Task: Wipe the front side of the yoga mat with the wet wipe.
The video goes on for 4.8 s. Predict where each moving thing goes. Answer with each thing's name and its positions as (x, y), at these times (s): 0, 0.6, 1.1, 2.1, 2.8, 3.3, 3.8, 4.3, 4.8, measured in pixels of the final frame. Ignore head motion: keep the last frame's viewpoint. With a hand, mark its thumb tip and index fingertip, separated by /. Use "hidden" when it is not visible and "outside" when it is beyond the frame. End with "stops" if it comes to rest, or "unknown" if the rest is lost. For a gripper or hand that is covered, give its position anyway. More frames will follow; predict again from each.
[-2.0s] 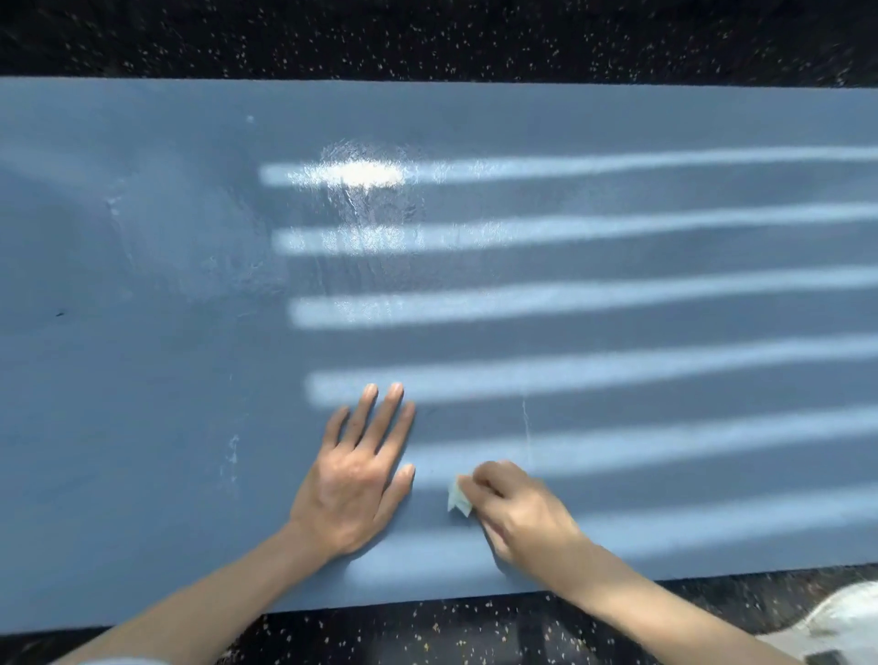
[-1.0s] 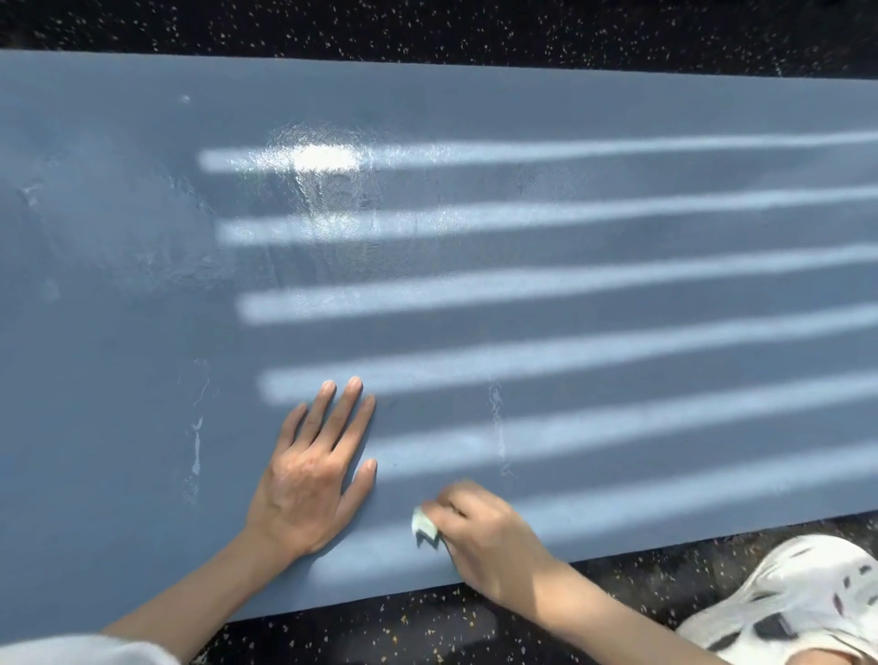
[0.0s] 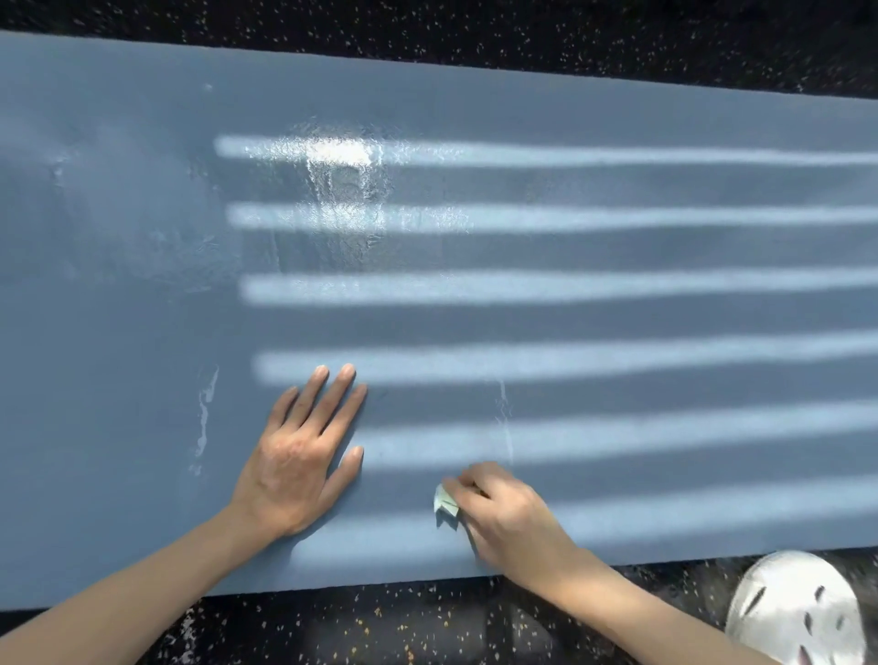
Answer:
white wet wipe: (446, 500) (460, 468) (474, 539) (466, 382) (460, 254) (450, 230) (441, 151) (436, 86) (471, 52)
left hand: (354, 442)/(354, 383) (416, 384)/(406, 341) (408, 375)/(388, 335) (417, 317)/(401, 283) (429, 294)/(416, 260) stops
right hand: (477, 520)/(458, 514) (480, 472)/(477, 474) (502, 549)/(498, 545) (482, 381)/(479, 388) (474, 249)/(473, 256) (457, 236)/(453, 249) (446, 145)/(445, 167) (452, 92)/(445, 103) (492, 55)/(485, 73)

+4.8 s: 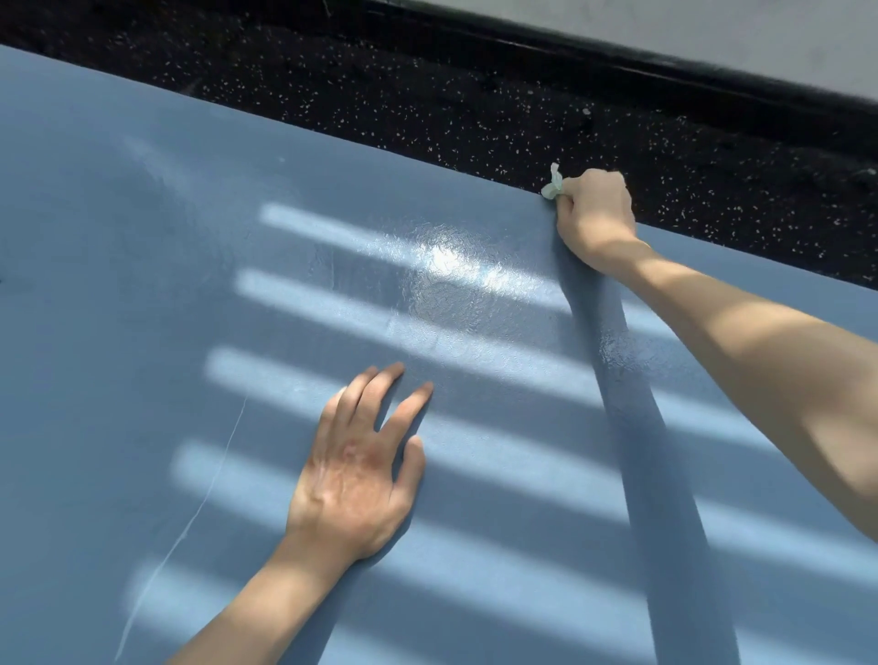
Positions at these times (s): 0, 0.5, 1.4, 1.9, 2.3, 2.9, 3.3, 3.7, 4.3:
white wet wipe: (553, 185) (554, 201) hidden hidden hidden (518, 310) (496, 375) (515, 394) hidden
left hand: (410, 435)/(419, 388) (408, 435)/(418, 389) (410, 435)/(419, 388) (410, 435)/(419, 388) (409, 436)/(419, 389) (408, 435)/(418, 388) (409, 435)/(417, 387) (408, 435)/(416, 388) (427, 467)/(420, 406)
right hand: (575, 193)/(564, 207) (578, 209)/(573, 219) (549, 225)/(557, 241) (576, 213)/(580, 231) (548, 252)/(557, 270) (531, 309)/(537, 322) (510, 383)/(522, 391) (533, 389)/(539, 403) (482, 578)/(482, 594)

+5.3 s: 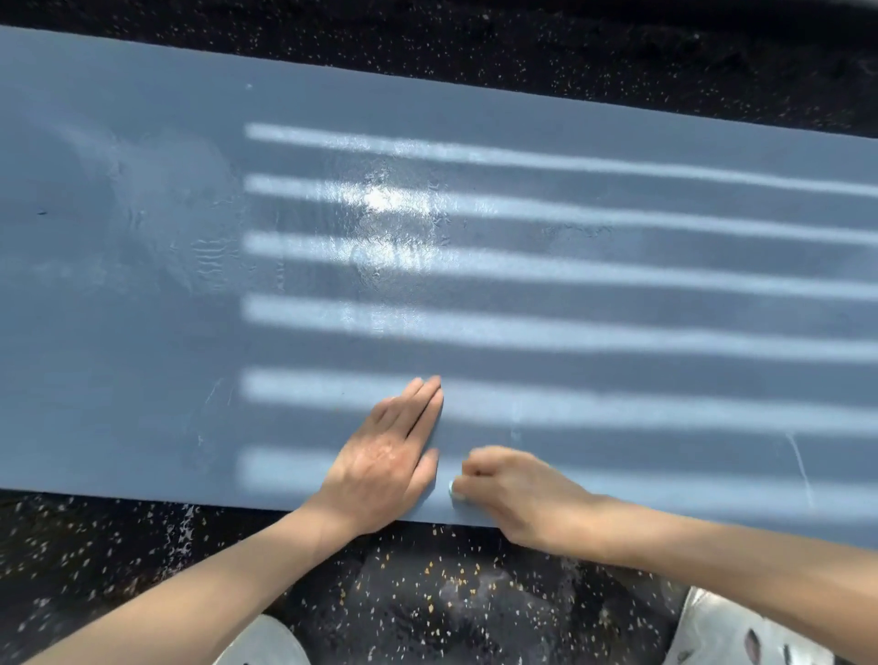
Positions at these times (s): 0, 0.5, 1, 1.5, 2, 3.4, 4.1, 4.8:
white wet wipe: (454, 491) (495, 419) (525, 239) (523, 228) (522, 229) (518, 223) (502, 225) (516, 219)
left hand: (425, 441)/(432, 391) (456, 407)/(469, 375) (531, 246)/(527, 209) (518, 203)/(523, 200) (489, 235)/(509, 213) (500, 230)/(492, 202) (466, 238)/(497, 239) (508, 211)/(533, 220)
right hand: (477, 495)/(472, 500) (480, 423)/(474, 423) (549, 224)/(526, 221) (541, 230)/(534, 200) (557, 220)/(560, 196) (529, 224)/(525, 225) (522, 245)/(530, 214) (531, 221)/(529, 225)

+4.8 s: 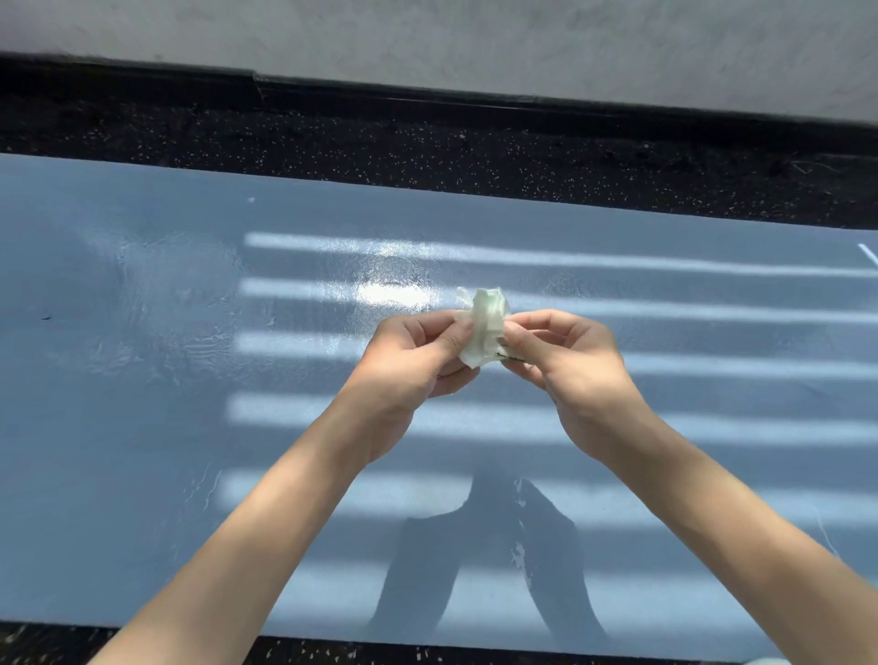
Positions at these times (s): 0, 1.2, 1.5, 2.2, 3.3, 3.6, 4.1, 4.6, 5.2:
white wet wipe: (484, 326) (502, 296) (474, 292) (453, 310) (494, 305) (509, 334) (502, 361) (491, 347) (487, 335)
left hand: (475, 321)/(500, 328) (496, 340)/(486, 321) (416, 259)/(422, 272) (441, 299)/(452, 291) (509, 314)/(468, 257) (537, 347)/(507, 282) (514, 349)/(504, 345) (496, 334)/(497, 326) (486, 317)/(495, 318)
right hand: (499, 327)/(498, 331) (506, 296)/(489, 308) (519, 305)/(509, 316) (538, 310)/(525, 310) (515, 309)/(498, 292) (519, 308)/(541, 272) (509, 321)/(522, 286) (529, 292)/(534, 285) (511, 315)/(511, 314)

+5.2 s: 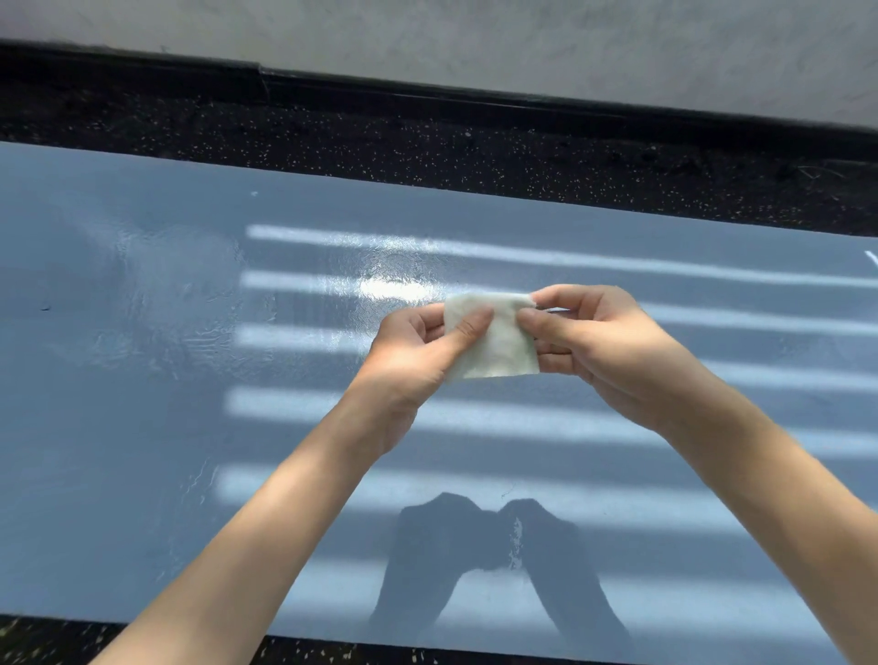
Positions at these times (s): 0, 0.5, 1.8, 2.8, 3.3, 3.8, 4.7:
white wet wipe: (491, 336) (509, 348) (521, 309) (474, 209) (474, 198) (476, 260) (468, 286)
left hand: (490, 317)/(499, 319) (516, 333)/(509, 269) (429, 304)/(416, 303) (429, 282)/(419, 263) stops
right hand: (516, 316)/(516, 316) (513, 310)/(483, 326) (515, 306)/(522, 302) (480, 208)/(481, 212) (480, 200)/(483, 206) (482, 255)/(477, 265) (473, 283)/(473, 293)

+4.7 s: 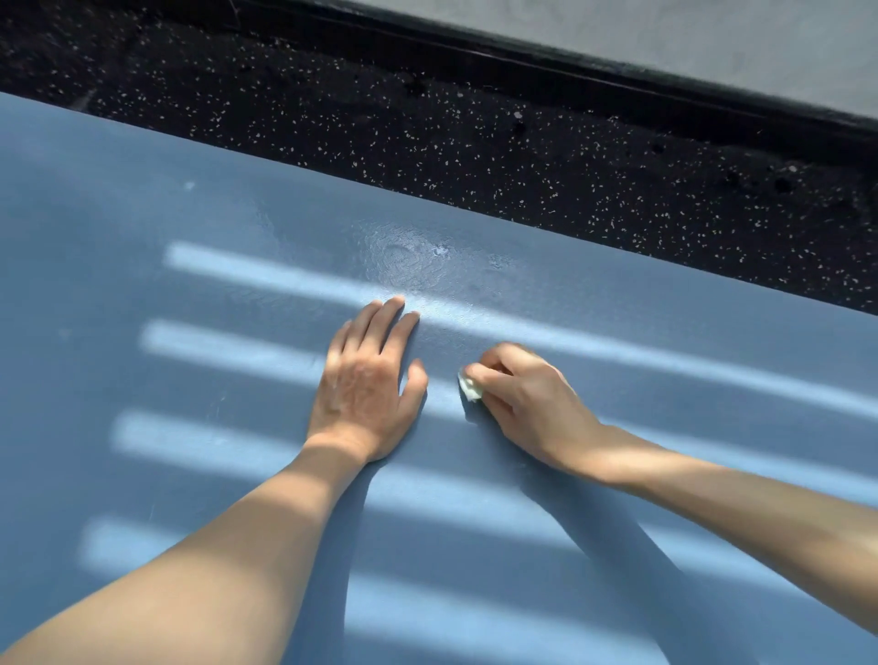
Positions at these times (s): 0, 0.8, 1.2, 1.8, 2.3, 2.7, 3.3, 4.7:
white wet wipe: (469, 387) (461, 385) (425, 526) outside outside outside outside outside
left hand: (413, 363)/(407, 320) (418, 362)/(405, 312) (395, 501)/(390, 440) (384, 590)/(372, 513) (379, 620)/(371, 543) outside/(356, 616) outside/(359, 631) outside/(357, 632)
right hand: (478, 388)/(476, 397) (481, 385)/(470, 377) (445, 519)/(436, 511) (421, 662)/outside outside outside outside outside

